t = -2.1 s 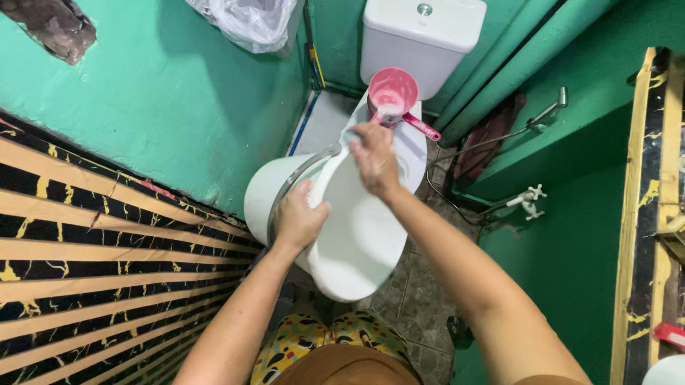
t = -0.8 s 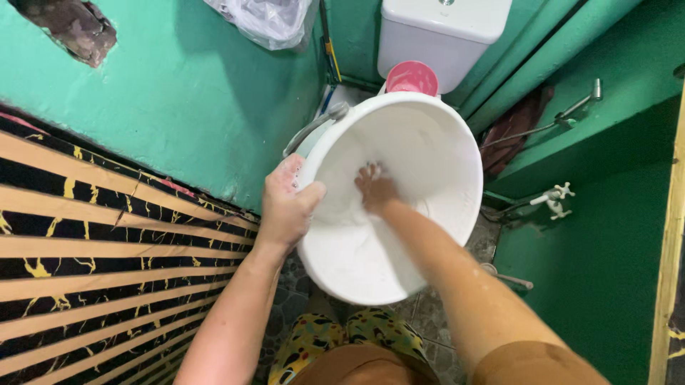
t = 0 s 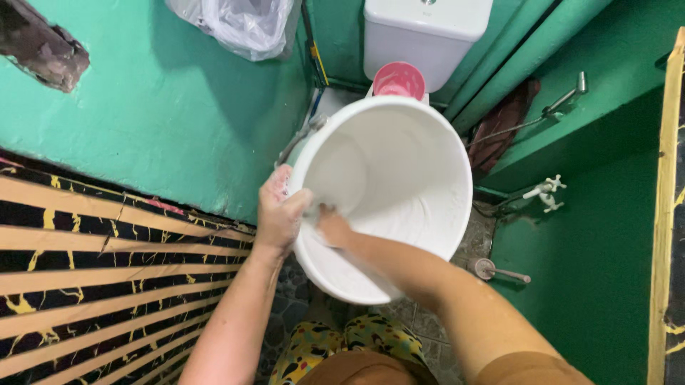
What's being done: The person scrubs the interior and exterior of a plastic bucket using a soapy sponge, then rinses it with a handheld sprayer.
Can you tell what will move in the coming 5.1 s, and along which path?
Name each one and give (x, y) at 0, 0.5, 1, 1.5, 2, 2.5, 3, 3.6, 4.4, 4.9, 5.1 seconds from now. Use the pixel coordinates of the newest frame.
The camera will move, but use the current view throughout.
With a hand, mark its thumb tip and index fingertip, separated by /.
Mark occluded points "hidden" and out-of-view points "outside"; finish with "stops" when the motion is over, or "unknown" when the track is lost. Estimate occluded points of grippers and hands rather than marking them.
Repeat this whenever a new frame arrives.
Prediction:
white plastic bucket with gray handle: (380, 198) (386, 196) (372, 181) (371, 163) (355, 179) (325, 172) (339, 177) (362, 195) (356, 181) (353, 189) (361, 189)
soapy blue sponge: (323, 211) (376, 143) (298, 167) (320, 99) (358, 104) (370, 176) (342, 223) (345, 195) (301, 207) (287, 204) (300, 185)
left hand: (307, 195)/(309, 177) (304, 199)/(302, 185) (295, 192)/(291, 178) (286, 160)/(290, 153) (292, 163)/(290, 163) (277, 168)/(274, 159) (285, 167)/(284, 158) (303, 186)/(305, 171) (289, 184)/(290, 175) (281, 191)/(279, 182) (289, 202)/(285, 197)
right hand: (325, 219)/(324, 202) (365, 154)/(364, 144) (301, 156)/(292, 154) (322, 102)/(332, 97) (364, 136)/(351, 127) (376, 198)/(361, 186) (342, 228)/(352, 222) (334, 204)/(334, 196) (300, 214)/(293, 205) (279, 207)/(276, 203) (279, 155)/(276, 149)

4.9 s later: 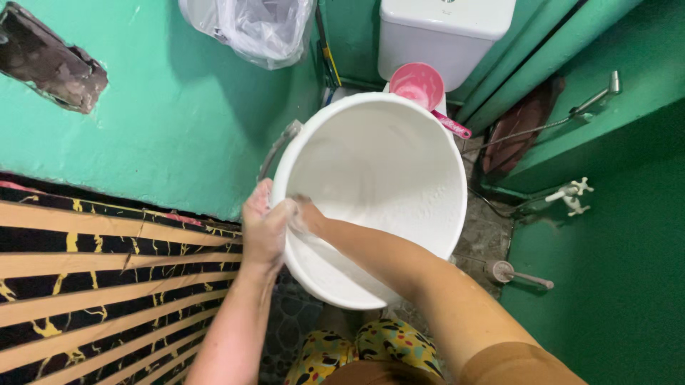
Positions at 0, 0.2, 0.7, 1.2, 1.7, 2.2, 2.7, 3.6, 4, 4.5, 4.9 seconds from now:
white plastic bucket with gray handle: (369, 199) (378, 200) (386, 203) (372, 198) (340, 164) (349, 198) (342, 194) (340, 170) (339, 181) (348, 187) (347, 184)
soapy blue sponge: (296, 206) (310, 187) (349, 130) (322, 231) (353, 229) (356, 206) (432, 156) (410, 150) (355, 123) (347, 137) (340, 138)
left hand: (293, 203)/(291, 193) (302, 215)/(298, 210) (300, 208)/(301, 192) (303, 198)/(303, 190) (287, 180)/(282, 176) (316, 196)/(290, 175) (354, 200)/(342, 198) (353, 181)/(342, 180) (354, 188)/(343, 184) (345, 188)/(336, 182) (336, 188)/(331, 175)
right hand: (289, 211)/(286, 205) (288, 158)/(284, 152) (333, 145)/(331, 136) (313, 236)/(311, 232) (358, 255)/(341, 228) (358, 212)/(352, 208) (421, 157)/(435, 144) (404, 151)/(405, 143) (353, 121)/(348, 116) (346, 146)/(348, 128) (336, 154)/(342, 132)

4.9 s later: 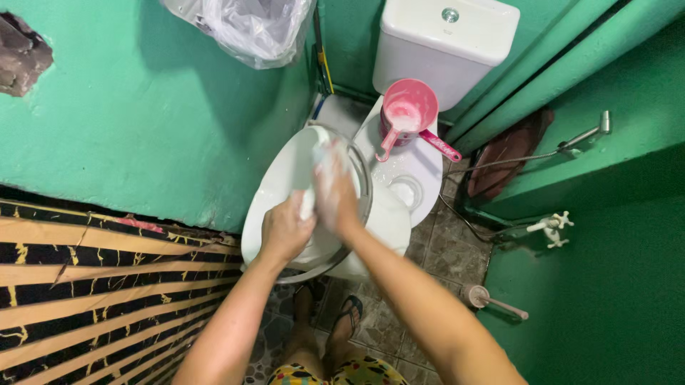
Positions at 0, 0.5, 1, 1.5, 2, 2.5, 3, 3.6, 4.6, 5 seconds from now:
white plastic bucket with gray handle: (323, 209) (332, 213) (331, 216) (327, 204) (316, 220) (341, 211) (315, 229) (311, 223) (298, 241) (319, 230)
soapy blue sponge: (322, 158) (328, 179) (324, 181) (362, 158) (352, 173) (379, 154) (340, 191) (362, 200) (363, 174) (388, 163)
left hand: (310, 211)/(308, 197) (323, 214)/(318, 205) (329, 222)/(317, 205) (291, 234)/(276, 226) (320, 217)/(306, 208) (313, 240)/(297, 218) (323, 213)/(312, 207) (310, 217)/(295, 206) (321, 223)/(316, 215) (306, 220)/(290, 211)
right hand: (315, 175)/(325, 151) (320, 185)/(330, 162) (315, 199)/(321, 186) (347, 158)/(354, 159) (339, 175)/(340, 168) (360, 151)/(370, 154) (333, 196)/(335, 190) (352, 198)/(355, 192) (358, 167)/(367, 169) (385, 144)/(376, 158)

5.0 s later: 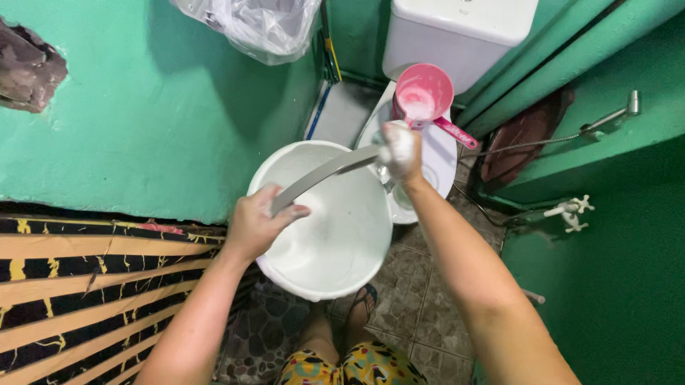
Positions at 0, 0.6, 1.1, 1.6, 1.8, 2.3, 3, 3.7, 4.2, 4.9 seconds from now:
white plastic bucket with gray handle: (321, 219) (328, 207) (326, 215) (328, 208) (330, 199) (342, 184) (345, 162) (364, 135) (348, 156) (343, 155)
soapy blue sponge: (390, 148) (395, 154) (353, 179) (413, 183) (414, 198) (412, 181) (430, 183) (423, 181) (392, 146) (325, 128)
left hand: (307, 209)/(291, 201) (314, 210)/(292, 209) (317, 211)/(298, 209) (305, 204)/(299, 196) (309, 197)/(306, 190) (280, 162)/(263, 145) (373, 206)/(371, 197) (370, 156)/(361, 151) (330, 164)/(321, 160) (317, 157)/(309, 159)
right hand: (387, 128)/(378, 143) (401, 131)/(389, 149) (348, 161)/(347, 172) (420, 169)/(412, 172) (410, 185)/(397, 196) (395, 189)/(403, 179) (429, 174)/(438, 171) (421, 185)/(423, 185) (398, 146)/(403, 128) (320, 139)/(315, 116)

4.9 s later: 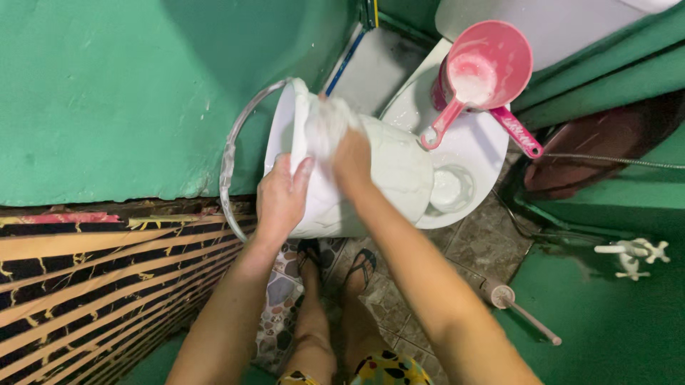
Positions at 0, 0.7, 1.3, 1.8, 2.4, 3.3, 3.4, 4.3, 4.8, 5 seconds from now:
white plastic bucket with gray handle: (345, 166) (347, 166) (344, 167) (344, 183) (352, 179) (359, 173) (356, 170) (362, 183) (359, 181) (367, 185)
soapy blue sponge: (330, 123) (398, 156) (417, 167) (423, 173) (351, 183) (392, 144) (343, 192) (313, 176) (304, 180) (326, 137)
left hand: (309, 162)/(300, 160) (299, 167)/(292, 166) (302, 169)/(294, 171) (296, 165)/(287, 167) (311, 154)/(296, 158) (325, 150)/(312, 151) (313, 141)/(305, 142) (285, 166)/(286, 168) (280, 175)/(281, 177) (292, 177)/(289, 179)
right hand: (320, 137)/(318, 104) (392, 164)/(402, 144) (401, 160)/(414, 147) (407, 165)/(425, 156) (335, 197)/(354, 170) (374, 155)/(379, 134) (326, 200)/(329, 172) (304, 191)/(296, 173) (296, 191)/(294, 175) (311, 150)/(313, 137)

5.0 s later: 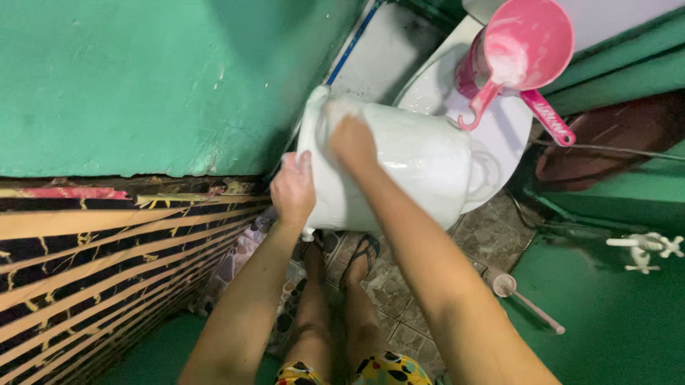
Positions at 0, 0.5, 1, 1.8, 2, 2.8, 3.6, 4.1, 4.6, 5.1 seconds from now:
white plastic bucket with gray handle: (383, 166) (382, 169) (379, 173) (381, 177) (374, 185) (372, 151) (349, 158) (346, 160) (350, 155) (353, 162)
soapy blue sponge: (340, 114) (335, 114) (330, 144) (334, 143) (362, 110) (396, 131) (435, 151) (436, 164) (472, 178) (477, 176)
left hand: (305, 155)/(301, 158) (301, 160)/(298, 164) (297, 167)/(292, 170) (310, 132)/(302, 146) (317, 156)/(301, 167) (302, 163)/(296, 174) (279, 165)/(271, 165) (286, 145)/(277, 151) (282, 137)/(272, 143) (287, 135)/(279, 143)
right hand: (325, 128)/(327, 114) (320, 130)/(326, 122) (317, 154)/(315, 138) (319, 149)/(319, 132) (358, 110)/(363, 98) (380, 146)/(390, 123) (421, 150)/(438, 142) (431, 163)/(435, 160) (458, 181)/(471, 176) (463, 177)/(477, 170)

